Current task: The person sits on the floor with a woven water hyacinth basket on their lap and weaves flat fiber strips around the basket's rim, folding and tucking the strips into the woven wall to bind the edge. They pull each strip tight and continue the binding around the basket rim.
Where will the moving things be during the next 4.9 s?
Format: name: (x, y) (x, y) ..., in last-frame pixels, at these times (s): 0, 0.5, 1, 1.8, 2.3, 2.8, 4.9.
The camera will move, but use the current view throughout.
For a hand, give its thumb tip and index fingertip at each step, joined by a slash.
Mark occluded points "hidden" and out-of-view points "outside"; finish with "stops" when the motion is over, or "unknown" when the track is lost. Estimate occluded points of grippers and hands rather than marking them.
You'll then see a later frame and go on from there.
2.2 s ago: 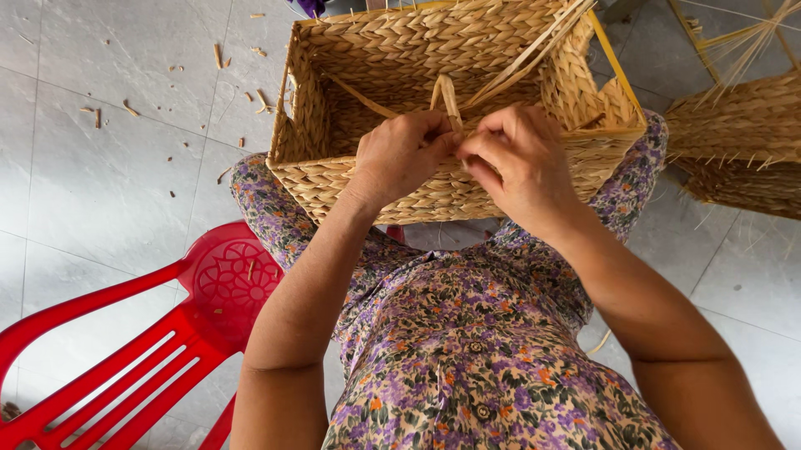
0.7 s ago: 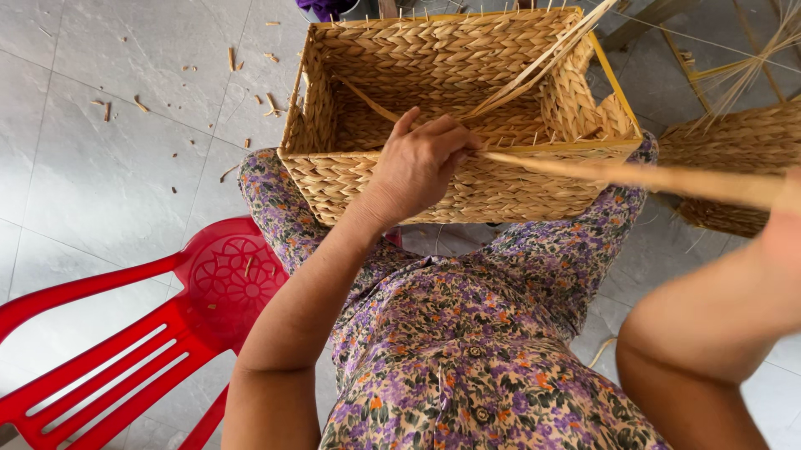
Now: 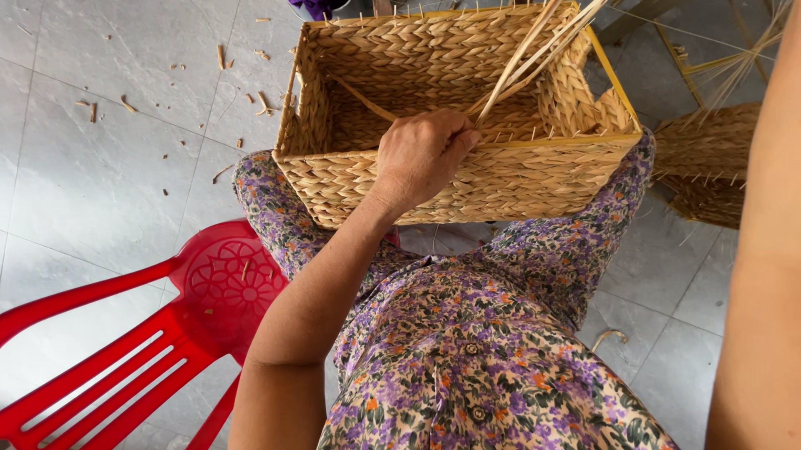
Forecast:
long flat water hyacinth binding strip: (516, 60) (513, 63) (492, 71) (451, 87) (548, 280) (651, 230) (532, 57)
left hand: (475, 136)/(460, 140) (475, 158)/(458, 148) (471, 163)/(451, 147) (456, 141)/(450, 145) (455, 141)/(447, 147) (462, 148)/(455, 141) (493, 157)/(474, 149)

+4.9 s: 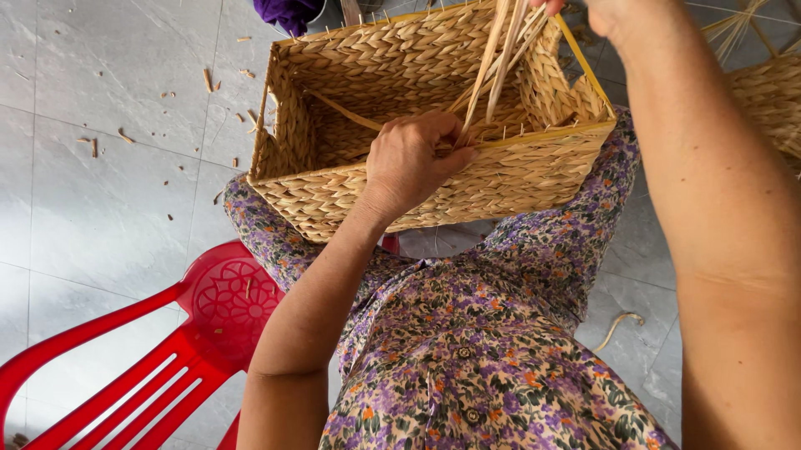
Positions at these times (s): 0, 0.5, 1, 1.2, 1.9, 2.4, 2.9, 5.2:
rectangular woven water hyacinth basket: (428, 117) (425, 124) (424, 129) (423, 130) (417, 125) (414, 120) (410, 121) (428, 119)
long flat water hyacinth binding strip: (498, 50) (479, 64) (474, 74) (470, 75) (444, 80) (538, 292) (638, 243) (487, 58)
left hand: (471, 155)/(452, 149) (467, 162)/(449, 148) (461, 167)/(451, 144) (459, 171)/(447, 149) (446, 149)/(436, 151) (444, 143)/(434, 149) (443, 161)/(439, 149) (466, 141)/(455, 135)

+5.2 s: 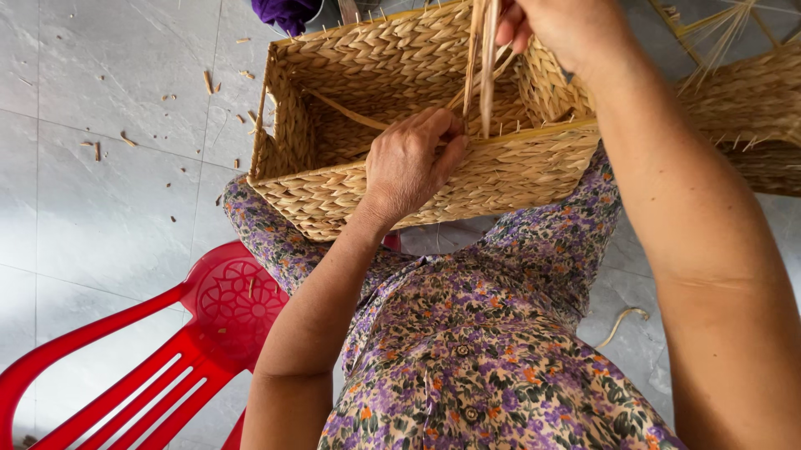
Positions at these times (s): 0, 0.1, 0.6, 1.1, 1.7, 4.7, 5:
long flat water hyacinth binding strip: (486, 56) (483, 62) (474, 64) (467, 67) (506, 219) (492, 75) (483, 79)
left hand: (463, 141)/(453, 134) (464, 144)/(451, 138) (463, 156)/(447, 137) (461, 144)/(450, 138) (457, 147)/(445, 142) (475, 164)/(461, 145) (469, 157)/(455, 151)
right hand: outside/(494, 9) outside/(491, 11) outside/(473, 28) (476, 47)/(478, 65) (588, 269)/(583, 265) outside/(485, 27) (487, 63)/(491, 70)

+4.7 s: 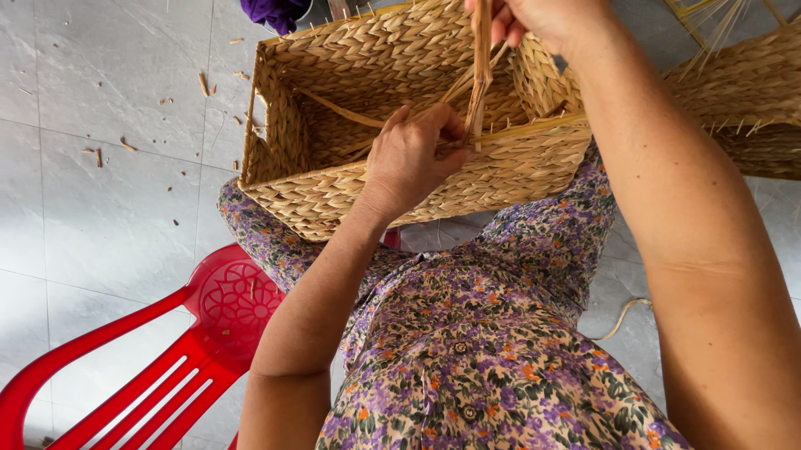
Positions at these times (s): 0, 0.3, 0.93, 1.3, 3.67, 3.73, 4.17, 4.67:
long flat water hyacinth binding strip: (482, 60) (472, 65) (481, 79) (581, 260) (489, 69) (489, 69) (485, 69) (480, 68)
left hand: (468, 153)/(453, 134) (462, 146)/(447, 141) (450, 133)/(440, 138) (450, 131)/(434, 141) (475, 157)/(462, 148) (473, 157)/(460, 145) (470, 154)/(454, 135) (470, 154)/(455, 131)
right hand: outside/(473, 10) (476, 47)/(481, 55) (460, 163)/(461, 149) (713, 424)/(752, 421) unknown

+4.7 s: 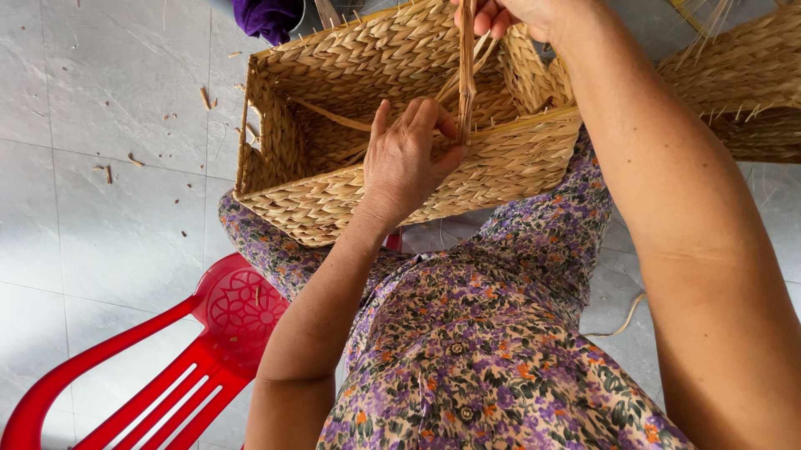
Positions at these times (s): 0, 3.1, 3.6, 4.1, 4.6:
long flat water hyacinth binding strip: (466, 63) (478, 52) (480, 55) (473, 60) (472, 60)
left hand: (460, 150)/(443, 128) (455, 126)/(456, 125) (477, 141)/(457, 131) (470, 147)/(454, 130) (471, 147)/(453, 130)

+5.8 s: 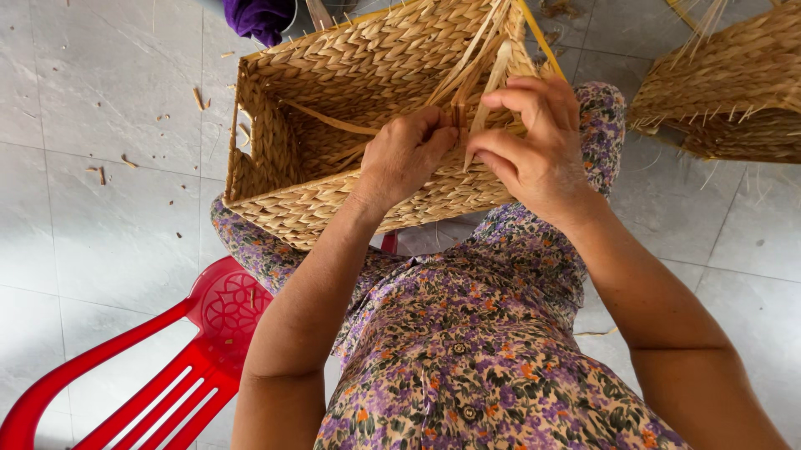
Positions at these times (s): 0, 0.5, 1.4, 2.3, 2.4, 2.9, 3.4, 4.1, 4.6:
long flat water hyacinth binding strip: (488, 94) (537, 241) (533, 13) (503, 41) (504, 41) (489, 53) (489, 53) (479, 62) (486, 83)
left hand: (451, 131)/(443, 137) (455, 130)/(444, 134) (467, 136)/(464, 123) (475, 115)/(467, 117) (473, 114)/(470, 110) (461, 137)/(463, 124) (490, 135)/(473, 119) (479, 146)/(462, 122) (465, 124)/(452, 133)
right hand: (470, 159)/(477, 146) (497, 200)/(483, 170) (512, 51)/(495, 60) unknown

